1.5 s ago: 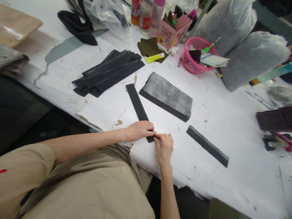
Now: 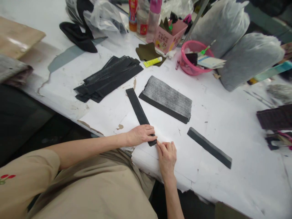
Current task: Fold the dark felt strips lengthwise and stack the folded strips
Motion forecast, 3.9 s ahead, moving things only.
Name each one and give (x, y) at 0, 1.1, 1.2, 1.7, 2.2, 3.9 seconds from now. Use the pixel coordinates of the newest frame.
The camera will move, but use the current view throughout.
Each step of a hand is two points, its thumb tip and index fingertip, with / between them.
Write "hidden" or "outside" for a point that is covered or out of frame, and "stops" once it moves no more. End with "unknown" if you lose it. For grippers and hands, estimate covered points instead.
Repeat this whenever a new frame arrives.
dark felt strip: (141, 116) (141, 121) (142, 122) (140, 116) (140, 118) (139, 124)
left hand: (153, 141)/(156, 140) (138, 117)/(140, 105) (136, 114)/(137, 101) (133, 110)/(134, 99) (133, 108)/(135, 97) (128, 120)/(128, 110)
right hand: (159, 148)/(158, 145) (154, 144)/(157, 136) (154, 144)/(156, 136) (148, 133)/(154, 123) (135, 129)/(145, 118) (152, 138)/(149, 131)

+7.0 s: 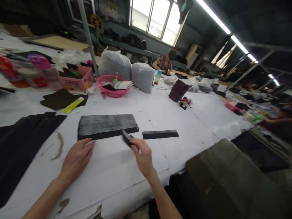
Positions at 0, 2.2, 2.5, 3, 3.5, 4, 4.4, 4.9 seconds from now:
dark felt strip with gray edge: (127, 138) (116, 168) (117, 167) (113, 165) stops
narrow dark felt strip: (161, 135) (161, 134) (161, 134) (162, 133) (209, 128) (213, 129) (167, 149) (160, 168)
left hand: (90, 150)/(92, 143) (83, 186)/(90, 176) (123, 154)/(131, 149) (142, 140)/(146, 138) (142, 140)/(146, 138) (144, 140)/(147, 139) (157, 160)/(157, 160) (153, 168)/(157, 167)
right hand: (134, 146)/(132, 143) (150, 137)/(147, 135) (149, 136)/(148, 136) (154, 132)/(154, 135) (225, 129)/(226, 131) (218, 127)/(219, 131) (155, 160)/(155, 162) (162, 166)/(164, 162)

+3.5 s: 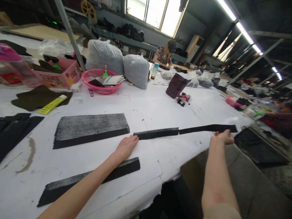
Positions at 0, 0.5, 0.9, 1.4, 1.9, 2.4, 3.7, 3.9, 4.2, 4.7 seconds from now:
narrow dark felt strip: (209, 128) (214, 131) (157, 158) (147, 180) (136, 189) (85, 192) (79, 186) (80, 185) (82, 185) (82, 185)
left hand: (132, 143)/(138, 140) (135, 142)/(138, 141) (144, 171)/(146, 169) (139, 180)/(144, 177) (116, 194)/(124, 189) (46, 208)/(40, 216) (43, 198)/(39, 204) (44, 197)/(40, 205) (45, 197)/(42, 204) (47, 196)/(43, 203)
right hand: (228, 130)/(228, 132) (220, 130)/(220, 135) (144, 169)/(144, 170) (154, 173)/(156, 169) (157, 179)/(156, 180) (140, 170)/(144, 171) (133, 166)/(138, 170) stops

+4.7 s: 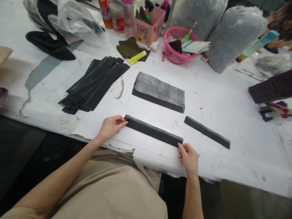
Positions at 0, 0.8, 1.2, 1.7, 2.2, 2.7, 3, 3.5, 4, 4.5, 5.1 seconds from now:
left hand: (128, 123)/(124, 125) (127, 122)/(124, 124) (127, 122)/(124, 124) (127, 123)/(124, 123) (128, 124)/(124, 123) (127, 123)/(124, 123) (128, 124)/(124, 123) (128, 123)/(124, 123) (127, 122)/(124, 119) (127, 123)/(130, 120) (121, 123)/(123, 121)
right hand: (179, 143)/(180, 148) (178, 143)/(180, 148) (179, 143)/(180, 148) (179, 143)/(180, 148) (179, 143)/(179, 148) (179, 143)/(179, 148) (178, 143)/(179, 148) (179, 144)/(183, 146) (182, 142)/(184, 144) (133, 134)/(133, 123) (133, 134)/(134, 124)

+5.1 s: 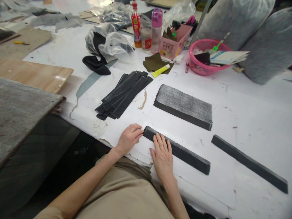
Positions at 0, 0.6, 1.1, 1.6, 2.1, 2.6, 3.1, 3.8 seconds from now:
left hand: (142, 134)/(144, 132) (141, 135)/(147, 133) (143, 137)/(150, 135) (148, 141)/(154, 137) (154, 131)/(154, 131) (152, 128)/(151, 129) (151, 128)/(154, 124) (152, 128)/(154, 125)
right hand: (152, 148)/(154, 136) (153, 147)/(154, 137) (153, 147)/(154, 136) (182, 165)/(191, 154) (192, 176)/(192, 172) (159, 131)/(160, 128) (159, 130)/(160, 131) (157, 130)/(156, 128)

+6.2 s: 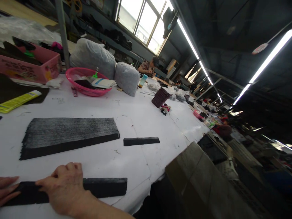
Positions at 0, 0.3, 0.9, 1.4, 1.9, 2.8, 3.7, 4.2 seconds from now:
dark felt strip with gray edge: hidden (82, 189) (83, 189) (80, 190) (82, 192) (71, 190) (65, 187) (60, 185)
narrow dark felt strip: hidden (81, 191) (83, 191) (79, 193) (81, 195) (70, 193) (64, 190) (60, 188)

